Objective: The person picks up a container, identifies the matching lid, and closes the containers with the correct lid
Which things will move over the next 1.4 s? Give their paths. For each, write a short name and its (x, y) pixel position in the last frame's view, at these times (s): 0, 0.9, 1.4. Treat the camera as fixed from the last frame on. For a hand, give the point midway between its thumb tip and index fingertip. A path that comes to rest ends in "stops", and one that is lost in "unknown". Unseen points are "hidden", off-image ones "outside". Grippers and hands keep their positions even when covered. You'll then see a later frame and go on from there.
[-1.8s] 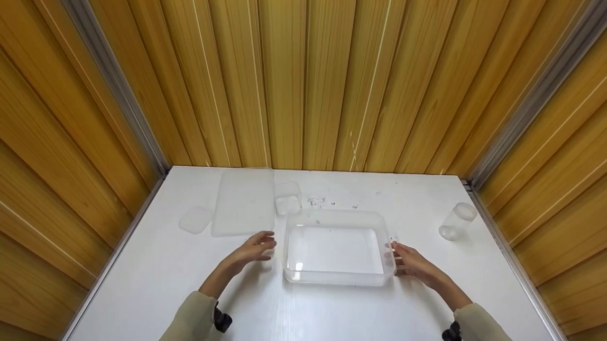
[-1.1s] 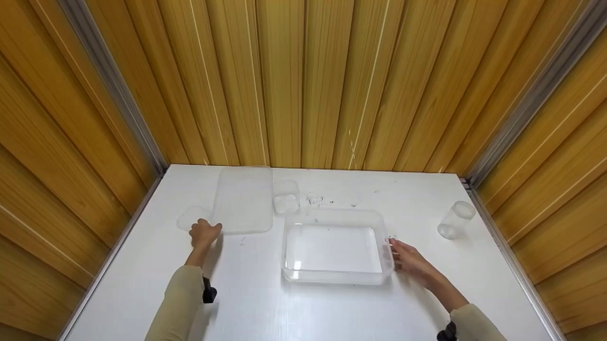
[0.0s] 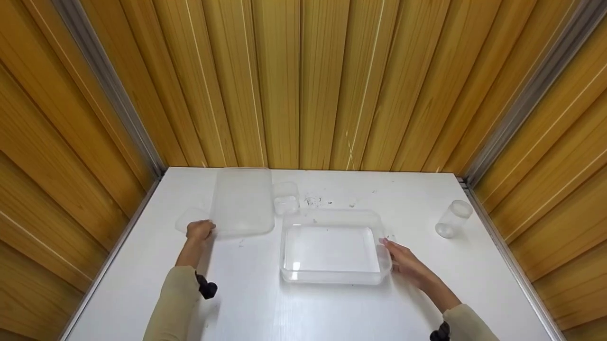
large translucent rectangular lid: (243, 201) (235, 190) (252, 168)
left hand: (216, 228) (208, 211) (214, 195)

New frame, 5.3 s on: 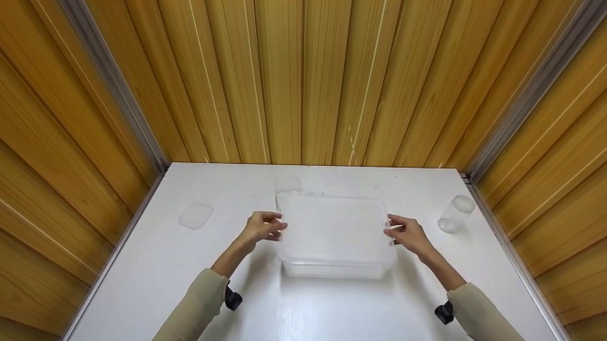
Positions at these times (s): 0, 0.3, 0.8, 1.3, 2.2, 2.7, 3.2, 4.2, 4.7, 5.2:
left hand: (290, 225) (289, 230) (289, 232) (290, 233) (291, 239) (291, 238) (298, 231) (304, 236) (298, 243) (298, 251)
right hand: (392, 227) (390, 228) (391, 230) (392, 233) (392, 233) (391, 233) (385, 228) (380, 233) (390, 239) (398, 249)

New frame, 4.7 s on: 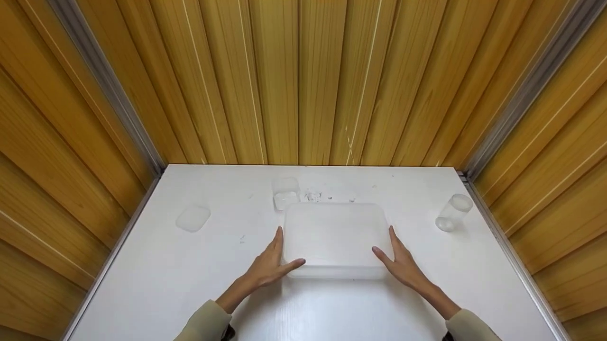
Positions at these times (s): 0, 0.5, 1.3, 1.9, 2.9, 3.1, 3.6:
large clear rectangular container: (336, 246) (338, 246) (353, 226) (365, 206) (372, 192) stops
large translucent rectangular lid: (336, 235) (338, 236) (353, 215) (365, 194) (373, 181) stops
left hand: (296, 245) (296, 252) (315, 229) (331, 207) (335, 195) stops
right hand: (389, 239) (396, 249) (410, 230) (420, 212) (425, 201) (424, 202) (423, 208)

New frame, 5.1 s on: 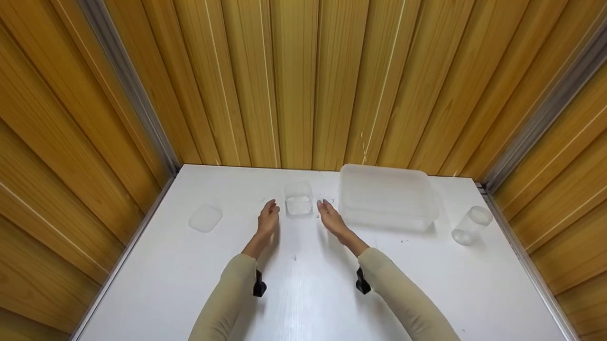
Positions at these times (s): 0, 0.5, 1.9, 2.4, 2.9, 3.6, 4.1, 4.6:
small clear square container: (299, 199) (299, 199) (323, 229) (338, 248) (346, 261) stops
left hand: (281, 206) (292, 206) (313, 229) (326, 248) (335, 262) (336, 260) (337, 260) (318, 247)
right hand: (325, 204) (324, 204) (344, 226) (359, 245) (364, 262) stops

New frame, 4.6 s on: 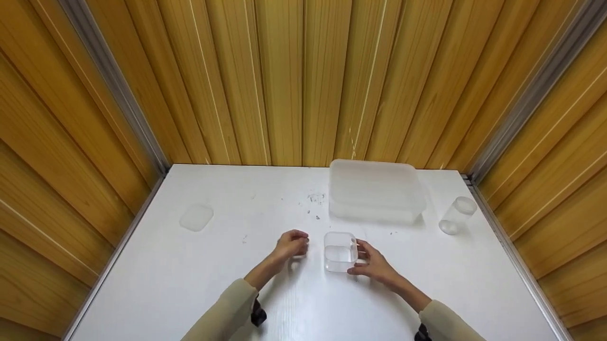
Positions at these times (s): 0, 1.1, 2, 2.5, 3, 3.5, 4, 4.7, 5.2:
small translucent square lid: (195, 217) (197, 217) (205, 217) (210, 218) (242, 188) (302, 186) (331, 209) (348, 224) (345, 227)
left hand: (310, 241) (188, 232) unknown
right hand: (354, 258) (352, 259) (352, 261) (352, 260) (352, 260) (352, 260) (375, 252) (368, 231) (364, 231)

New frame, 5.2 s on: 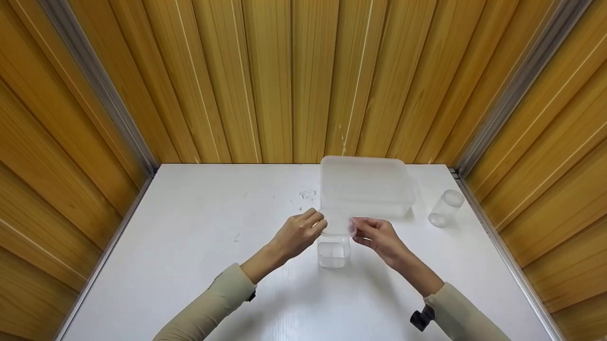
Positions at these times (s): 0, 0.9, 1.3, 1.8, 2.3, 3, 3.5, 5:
small translucent square lid: (337, 223) (337, 228) (335, 234) (333, 239) stops
left hand: (325, 226) (326, 227) (325, 234) (322, 239) (323, 240) (324, 237) (331, 244) (328, 241)
right hand: (356, 226) (358, 231) (357, 234) (354, 239) (354, 242) (352, 240) (348, 245) (349, 239)

